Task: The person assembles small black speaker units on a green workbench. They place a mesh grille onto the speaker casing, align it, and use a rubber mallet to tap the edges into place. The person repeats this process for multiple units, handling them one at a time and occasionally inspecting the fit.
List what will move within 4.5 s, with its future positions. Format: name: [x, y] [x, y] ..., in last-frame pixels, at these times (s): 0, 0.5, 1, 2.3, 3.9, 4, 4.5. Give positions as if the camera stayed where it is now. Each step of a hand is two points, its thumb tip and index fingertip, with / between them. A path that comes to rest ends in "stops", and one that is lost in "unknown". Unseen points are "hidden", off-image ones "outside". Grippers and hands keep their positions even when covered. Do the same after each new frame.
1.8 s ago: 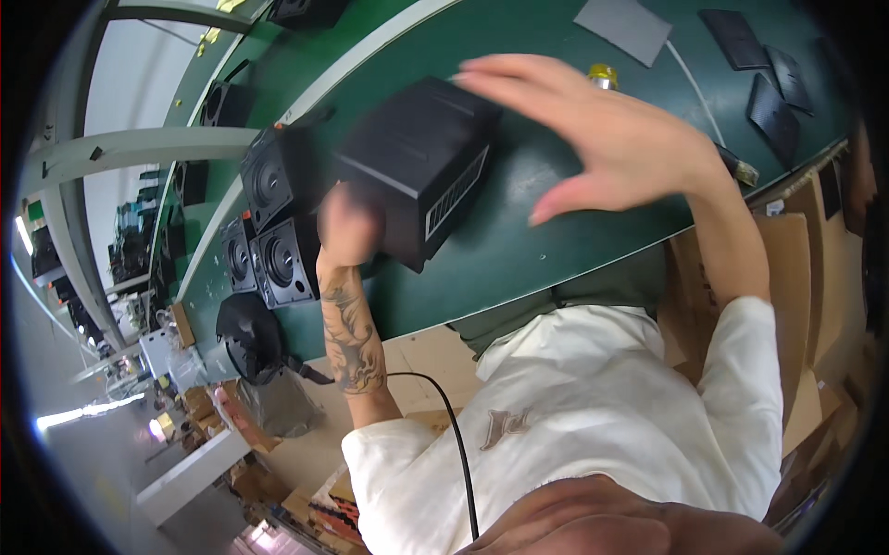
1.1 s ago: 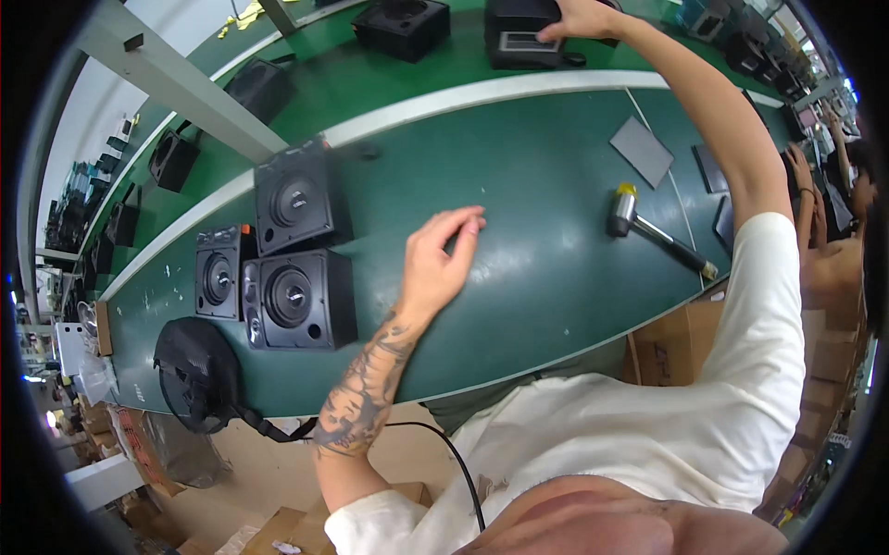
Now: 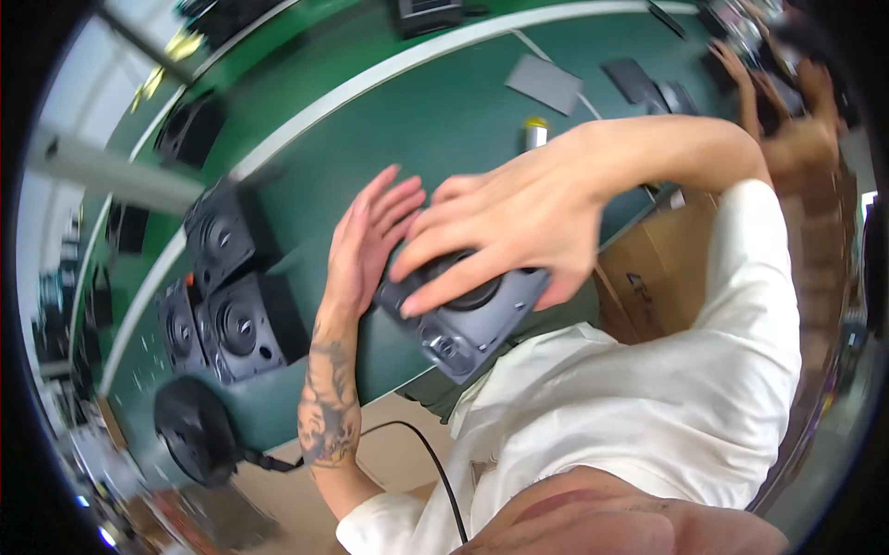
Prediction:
black speaker with wrist strap: [465, 305] [452, 214] [457, 210] [459, 210] [458, 207] [457, 210] [456, 222]
mesh speaker grille: [543, 83] [545, 91] [549, 85] [445, 192] [442, 193] [443, 196] [440, 208]
left hand: [362, 197]/[398, 172] [406, 232]/[365, 183] [370, 226]/[334, 181] [409, 206]/[413, 238] [428, 219]/[411, 242] [427, 218]/[408, 242] [410, 208]/[405, 235]
right hand: [544, 297]/[421, 310] [510, 84]/[504, 36] [531, 72]/[497, 43] [501, 226]/[436, 194] [494, 227]/[433, 197] [493, 226]/[433, 197] [481, 225]/[435, 214]

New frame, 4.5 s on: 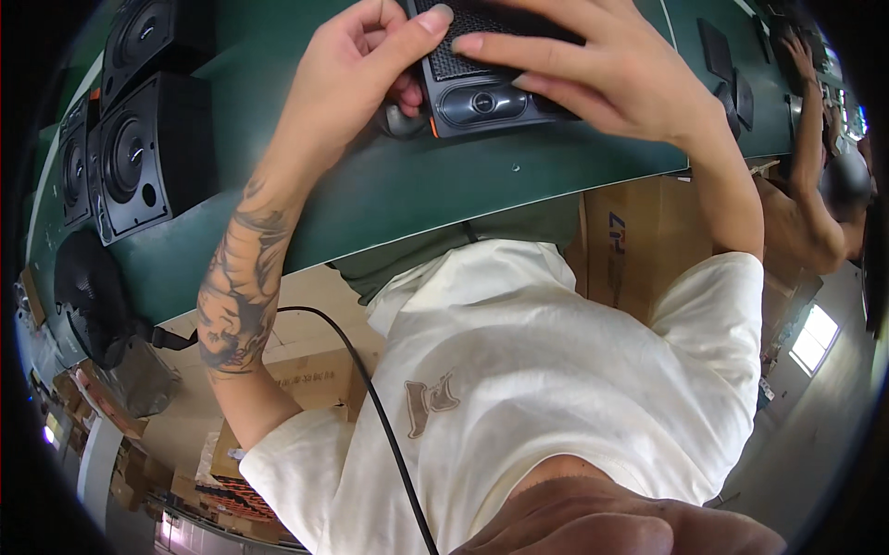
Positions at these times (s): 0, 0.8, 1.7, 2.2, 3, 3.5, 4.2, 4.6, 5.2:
black speaker with wrist strap: [493, 62] [502, 49] [490, 92] [501, 91] [464, 43] [516, 17] [520, 42] [504, 53] [496, 61]
mesh speaker grille: [489, 31] [499, 23] [433, 52] [470, 57] [465, 22] [497, 47] [507, 54] [508, 57] [496, 47]
left hand: [433, 18]/[406, 54] [420, 11]/[404, 2] outside [475, 39]/outside [397, 4]/outside [455, 66]/outside [464, 32]/outside [436, 32]/outside [496, 34]/outside
right hand: [529, 82]/[476, 35] [557, 96]/[559, 18] [580, 47]/[584, 14] [584, 41]/[584, 1] [556, 22]/outside [574, 79]/outside [551, 62]/outside [549, 82]/[664, 32] [558, 69]/[639, 7]

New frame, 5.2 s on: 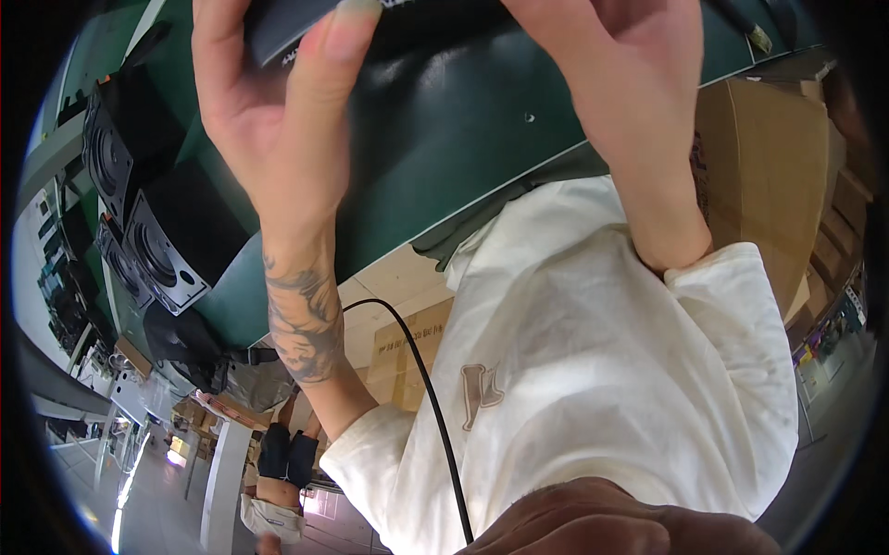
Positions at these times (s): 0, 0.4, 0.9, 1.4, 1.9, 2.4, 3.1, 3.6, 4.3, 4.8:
black speaker with wrist strap: [410, 21] outside outside [426, 30] [393, 1] outside outside outside outside [368, 1]
mesh speaker grille: [393, 7] outside [417, 9] [417, 50] [370, 9] outside outside [385, 5] [379, 6] outside
yellow-tipped rubber mallet: [733, 18] [733, 18] [733, 18] [733, 18] [733, 18] outside hidden hidden hidden hidden
left hand: [365, 1]/outside [353, 1]/outside [400, 37]/outside [277, 6]/outside outside outside outside outside outside [297, 4]/outside

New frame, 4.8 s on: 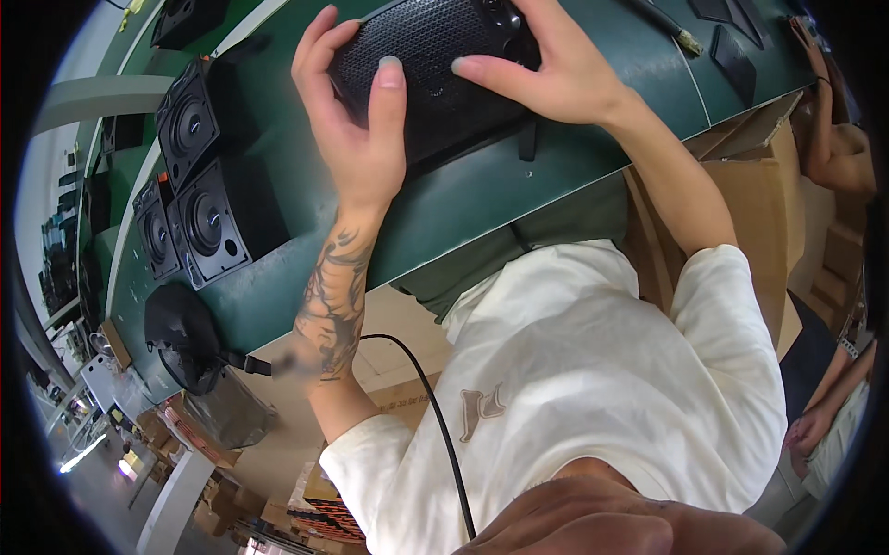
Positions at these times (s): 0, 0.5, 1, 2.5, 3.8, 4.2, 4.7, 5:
black speaker with wrist strap: [438, 76] [436, 70] [433, 97] [434, 62] [448, 76] [440, 100] [444, 89] [430, 69]
mesh speaker grille: [424, 62] [428, 64] [416, 93] [428, 59] [438, 67] [433, 96] [439, 88] [415, 67]
left hand: [395, 65]/[343, 17] [367, 47]/[339, 13] [355, 28]/outside [335, 43]/[334, 13] [384, 50]/[343, 7] [389, 59]/[342, 4] [397, 78]/[335, 11] [386, 79]/[331, 22]
right hand: [464, 65]/outside [446, 50]/outside [467, 93]/outside [475, 102]/[387, 3] [494, 99]/[407, 7] [500, 106]/[406, 17] [499, 96]/outside [492, 83]/outside

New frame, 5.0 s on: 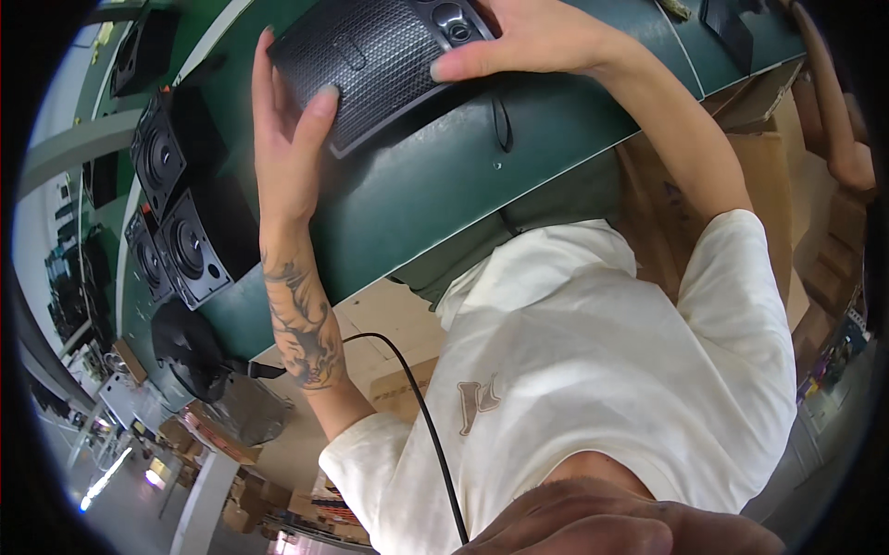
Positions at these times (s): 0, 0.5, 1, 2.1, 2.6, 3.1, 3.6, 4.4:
black speaker with wrist strap: [378, 69] [371, 69] [381, 59] [387, 67] [405, 56] [415, 65] [411, 87] [421, 79]
mesh speaker grille: [361, 69] [352, 69] [381, 80] [397, 68] [407, 92] [418, 90] [393, 93] [405, 85]
left hand: [332, 89]/[275, 35] [324, 96]/[242, 70] [402, 104]/[222, 74] [360, 93]/[301, 34] [369, 118]/[344, 59] [373, 116]/[333, 54] [294, 63]/[328, 45] [305, 54]/[333, 37]
right hand: [440, 78]/outside [433, 92]/outside [428, 44]/outside [426, 25]/outside [454, 64]/outside [443, 65]/outside outside outside

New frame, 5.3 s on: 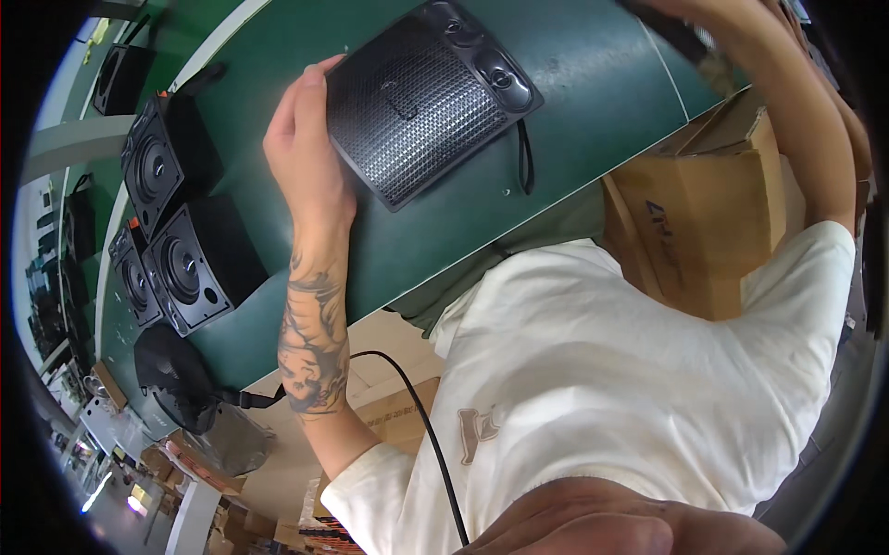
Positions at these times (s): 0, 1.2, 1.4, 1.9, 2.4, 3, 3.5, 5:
black speaker with wrist strap: [428, 104] [424, 107] [424, 105] [400, 92] [400, 90] [397, 75] [404, 84] [414, 92]
mesh speaker grille: [411, 117] [406, 118] [406, 117] [392, 90] [394, 99] [396, 91] [401, 108] [410, 115]
yellow-tipped rubber mallet: [674, 32] [692, 97] [674, 66] outside stops
left hand: [310, 74]/[340, 62] [365, 85]/[349, 37] [339, 74]/[326, 29] [334, 75]/[290, 42] [367, 98]/[308, 72] [363, 80]/[275, 48] [355, 105]/[292, 57] [343, 99]/[327, 57]
right hand: outside outside outside [436, 65]/outside [458, 91]/outside [436, 39]/outside [442, 56]/outside [445, 39]/outside

